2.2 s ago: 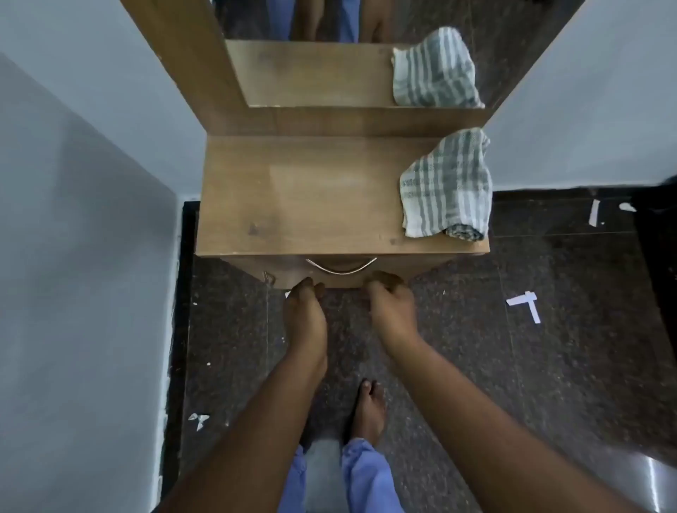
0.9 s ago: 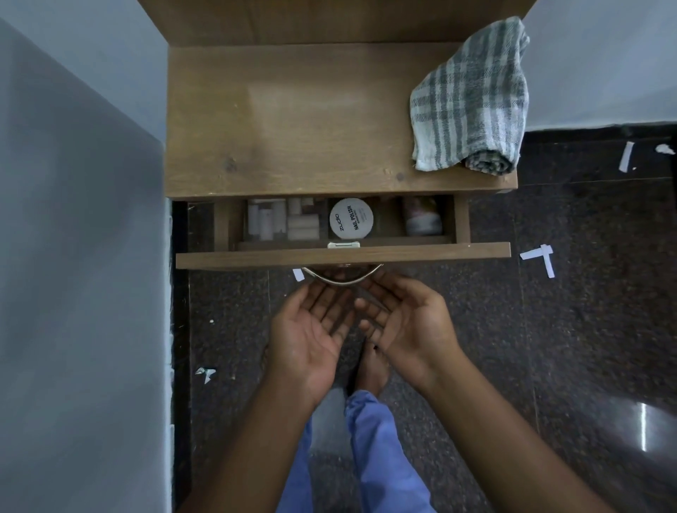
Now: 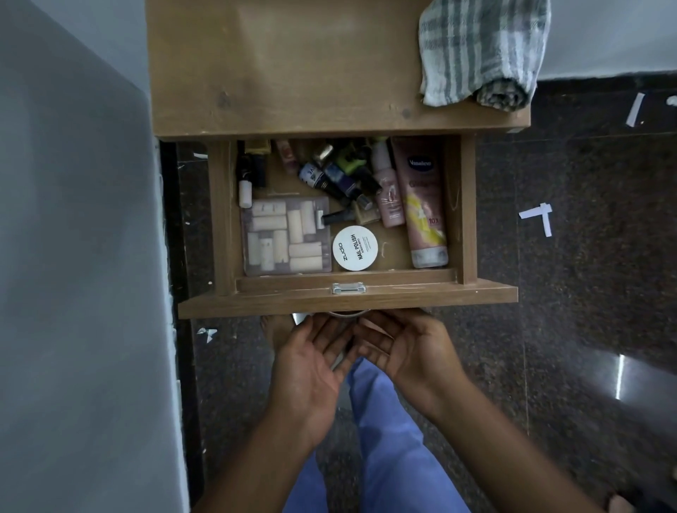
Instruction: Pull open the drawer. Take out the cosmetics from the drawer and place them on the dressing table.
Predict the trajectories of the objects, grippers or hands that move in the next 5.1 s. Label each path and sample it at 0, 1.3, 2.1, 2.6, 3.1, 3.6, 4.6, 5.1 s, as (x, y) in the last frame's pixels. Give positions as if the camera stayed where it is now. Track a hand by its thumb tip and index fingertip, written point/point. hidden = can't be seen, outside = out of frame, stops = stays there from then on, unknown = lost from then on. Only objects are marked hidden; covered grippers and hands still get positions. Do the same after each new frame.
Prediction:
wooden drawer: (345, 227) (345, 235) (346, 244) (345, 249) stops
rose glitter nail polish: (328, 151) (328, 151) (328, 151) (328, 151) (328, 151) (320, 177) (271, 179) (246, 178)
gold glitter nail polish: (358, 148) (358, 148) (358, 148) (358, 148) (358, 148) (348, 171) (308, 187) (301, 178)
left hand: (316, 313)/(339, 303) (339, 312)/(346, 308) (333, 305)/(341, 319) (331, 221)/(334, 198) (332, 208)/(331, 178) (323, 211)/(324, 181) (290, 193)/(285, 171) (263, 187)/(251, 162)
right hand: (386, 308)/(366, 306) (347, 308)/(362, 318) (345, 310)/(364, 323) (367, 207)/(369, 199) (355, 187)/(378, 179) (359, 186)/(372, 182) (321, 203)/(317, 190) (306, 190)/(317, 172)

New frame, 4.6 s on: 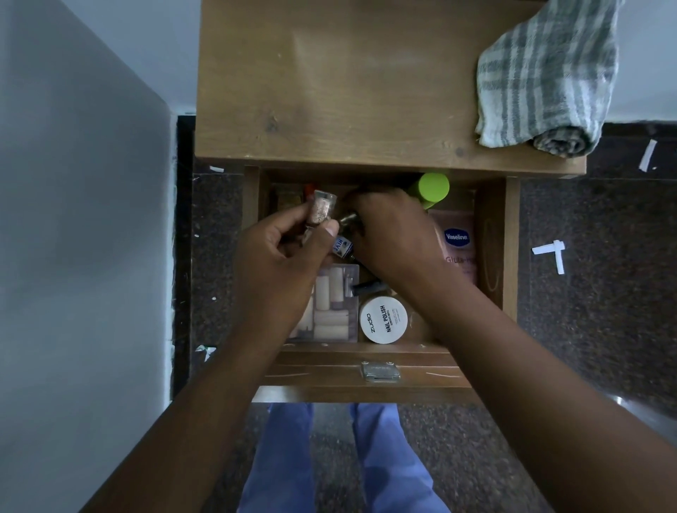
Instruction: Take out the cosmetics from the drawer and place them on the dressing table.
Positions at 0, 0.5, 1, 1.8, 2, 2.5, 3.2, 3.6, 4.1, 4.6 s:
rose glitter nail polish: (319, 212) (294, 209) (273, 151) outside outside outside stops
gold glitter nail polish: (349, 219) (347, 211) (365, 138) outside outside outside stops
black-capped nail polish with blue-white label: (343, 248) (343, 248) (343, 248) (343, 248) (343, 248) (343, 248) (340, 247) (327, 226) (328, 56) outside
blue-purple nail polish: (377, 250) (377, 250) (377, 250) (377, 250) (377, 250) hidden hidden (376, 203) (419, 24) outside
left hand: (330, 224)/(325, 201) (305, 217)/(294, 189) (295, 158)/(275, 129) outside outside (333, 242)/(345, 234) (332, 250)/(347, 234) (326, 236)/(324, 203) (338, 100)/(326, 59) outside
right hand: (353, 233)/(349, 219) (343, 220)/(355, 202) (354, 156)/(360, 123) (307, 2)/outside (303, 10)/outside (361, 229)/(359, 225) (371, 243)/(370, 232) (373, 208)/(384, 203) (443, 52)/(452, 71) (388, 2)/outside

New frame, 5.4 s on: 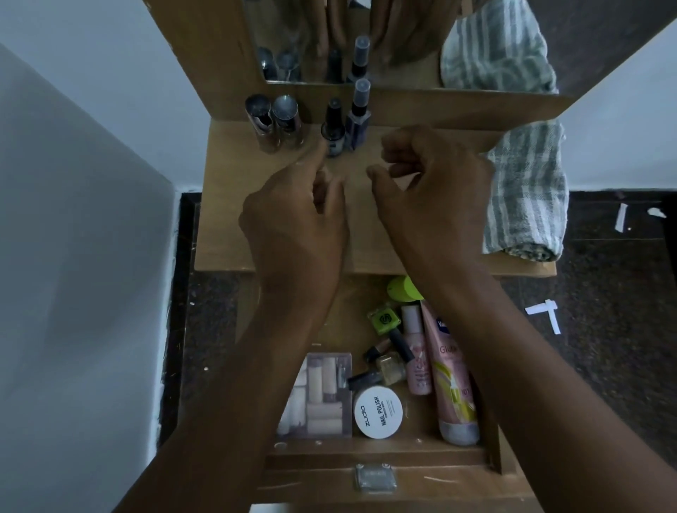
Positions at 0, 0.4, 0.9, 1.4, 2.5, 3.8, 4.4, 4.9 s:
green nail polish with black cap: (389, 328) (389, 328) (371, 319) (382, 313) (363, 167) (284, 148) stops
small brown nail polish with square black cap: (377, 350) (377, 350) hidden hidden (292, 206) (262, 150) (263, 155) (263, 155)
left hand: (335, 170)/(314, 132) (356, 326)/(361, 307) (369, 349)/(364, 357) (371, 349)/(369, 353) (268, 233)/(251, 238) (266, 158)/(252, 128) (302, 310)/(313, 305) (281, 304)/(292, 307)
right hand: (375, 164)/(385, 142) (381, 322)/(388, 316) (387, 335)/(380, 323) (377, 327)/(380, 309) (382, 182)/(397, 194) (286, 169)/(292, 139) (323, 317)/(321, 310) (305, 295)/(322, 298)

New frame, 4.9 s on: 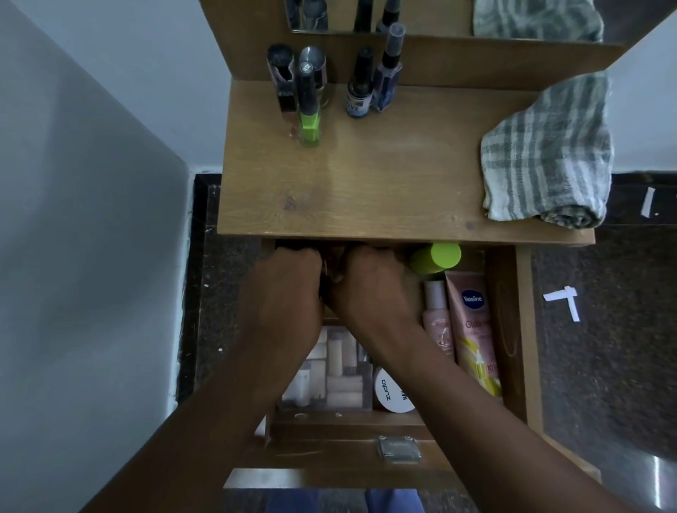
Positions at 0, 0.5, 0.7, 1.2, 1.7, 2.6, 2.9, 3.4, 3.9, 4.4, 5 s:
yellow nail polish with black cap: hidden hidden hidden (346, 294) (346, 232) (361, 124) (360, 114) (362, 108) stops
pink lip balm with red end: (336, 264) (351, 274) (363, 281) (403, 264) (420, 180) (386, 115) (384, 110) stops
dark nail polish with white cap: (288, 310) (288, 310) (288, 310) (288, 310) (288, 310) (288, 310) (288, 310) (288, 310) (288, 310) (290, 312) (340, 280)
left hand: (301, 275)/(313, 278) (307, 301)/(320, 285) (308, 299)/(325, 279) (332, 296)/(348, 275) (359, 253)/(342, 208) (367, 137)/(346, 121) (369, 129)/(353, 106) (356, 134)/(346, 93) (268, 316)/(272, 284) (261, 297)/(265, 275) (358, 358)/(363, 345)
right hand: (326, 267)/(343, 272) (346, 284)/(374, 295) (359, 291)/(382, 294) (395, 271)/(408, 262) (407, 186)/(425, 182) (383, 99)/(379, 125) (380, 124)/(377, 127) (385, 134)/(389, 116) (330, 310)/(324, 294) (315, 310)/(289, 288) (344, 286)/(344, 275)

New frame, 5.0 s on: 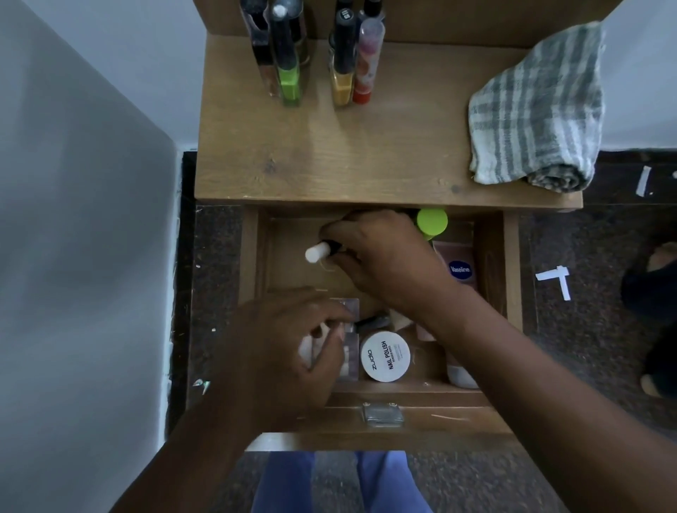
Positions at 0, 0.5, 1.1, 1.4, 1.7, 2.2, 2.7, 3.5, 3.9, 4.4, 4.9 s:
dark nail polish with white cap: (324, 250) (349, 244) (365, 179) (345, 134) (311, 105) (293, 94) stops
beige nail polish with dark cap: (386, 320) (398, 317) (336, 281) (246, 177) (254, 96) (257, 82) (255, 88) stops
lime green bottle: (431, 223) (431, 223) (431, 223) (431, 223) (431, 223) (431, 223) (428, 225) (425, 226) (420, 239) (452, 178) (476, 121)
pink bottle with pale cap: (425, 332) (425, 332) (425, 332) (425, 332) (425, 332) (425, 332) (425, 332) (425, 332) (425, 332) (425, 332) (433, 297)
left hand: (339, 324)/(345, 312) (401, 340)/(382, 311) (366, 295)/(355, 251) (284, 189)/(259, 144) (278, 111)/(258, 83) (275, 106)/(254, 84) (300, 244)/(293, 234) (406, 289)/(400, 262) (389, 296)/(377, 269) (457, 341)/(415, 247) (438, 316)/(413, 252)
right hand: (329, 256)/(328, 245) (356, 259)/(349, 246) (364, 201)/(368, 175) (338, 161)/(345, 133) (312, 130)/(313, 125) (298, 120)/(303, 96) (360, 210)/(362, 193) (410, 239)/(425, 235) (410, 251)/(425, 256) (434, 195)/(452, 187) (456, 138)/(470, 132)

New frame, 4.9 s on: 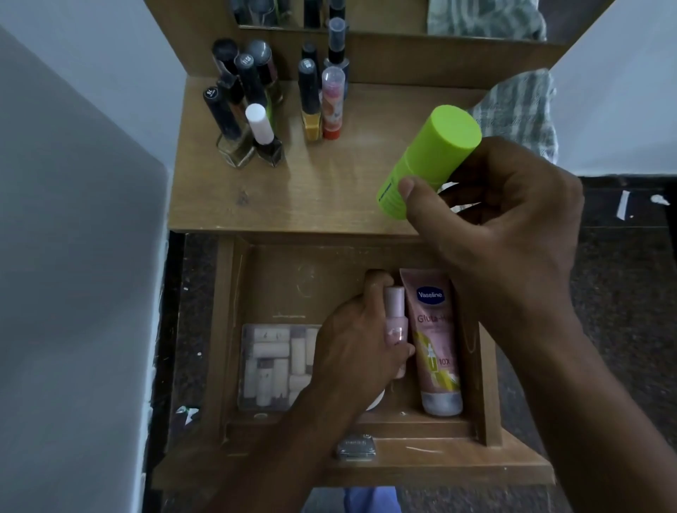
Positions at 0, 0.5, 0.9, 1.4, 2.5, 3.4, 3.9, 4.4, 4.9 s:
lime green bottle: (428, 161) (386, 133) (354, 126) stops
pink bottle with pale cap: (396, 328) (305, 187) (302, 117) (304, 120) (310, 128) stops
pink Vaseline tube: (434, 342) (434, 342) (434, 342) (434, 342) (424, 325) (431, 289) outside outside outside
left hand: (416, 342)/(390, 278) (337, 221)/(301, 190) (327, 148)/(288, 109) (322, 161)/(290, 118) (409, 333)/(419, 305) (387, 320)/(380, 247) (453, 152)/(437, 23) (451, 84)/outside (443, 116)/outside
right hand: (413, 175)/(428, 169) (370, 149)/(385, 132) (338, 139)/(354, 119) (342, 148)/(365, 118) (420, 338)/(433, 315) (411, 347)/(431, 292) (489, 97)/(530, 42) (454, 31)/outside (449, 44)/outside

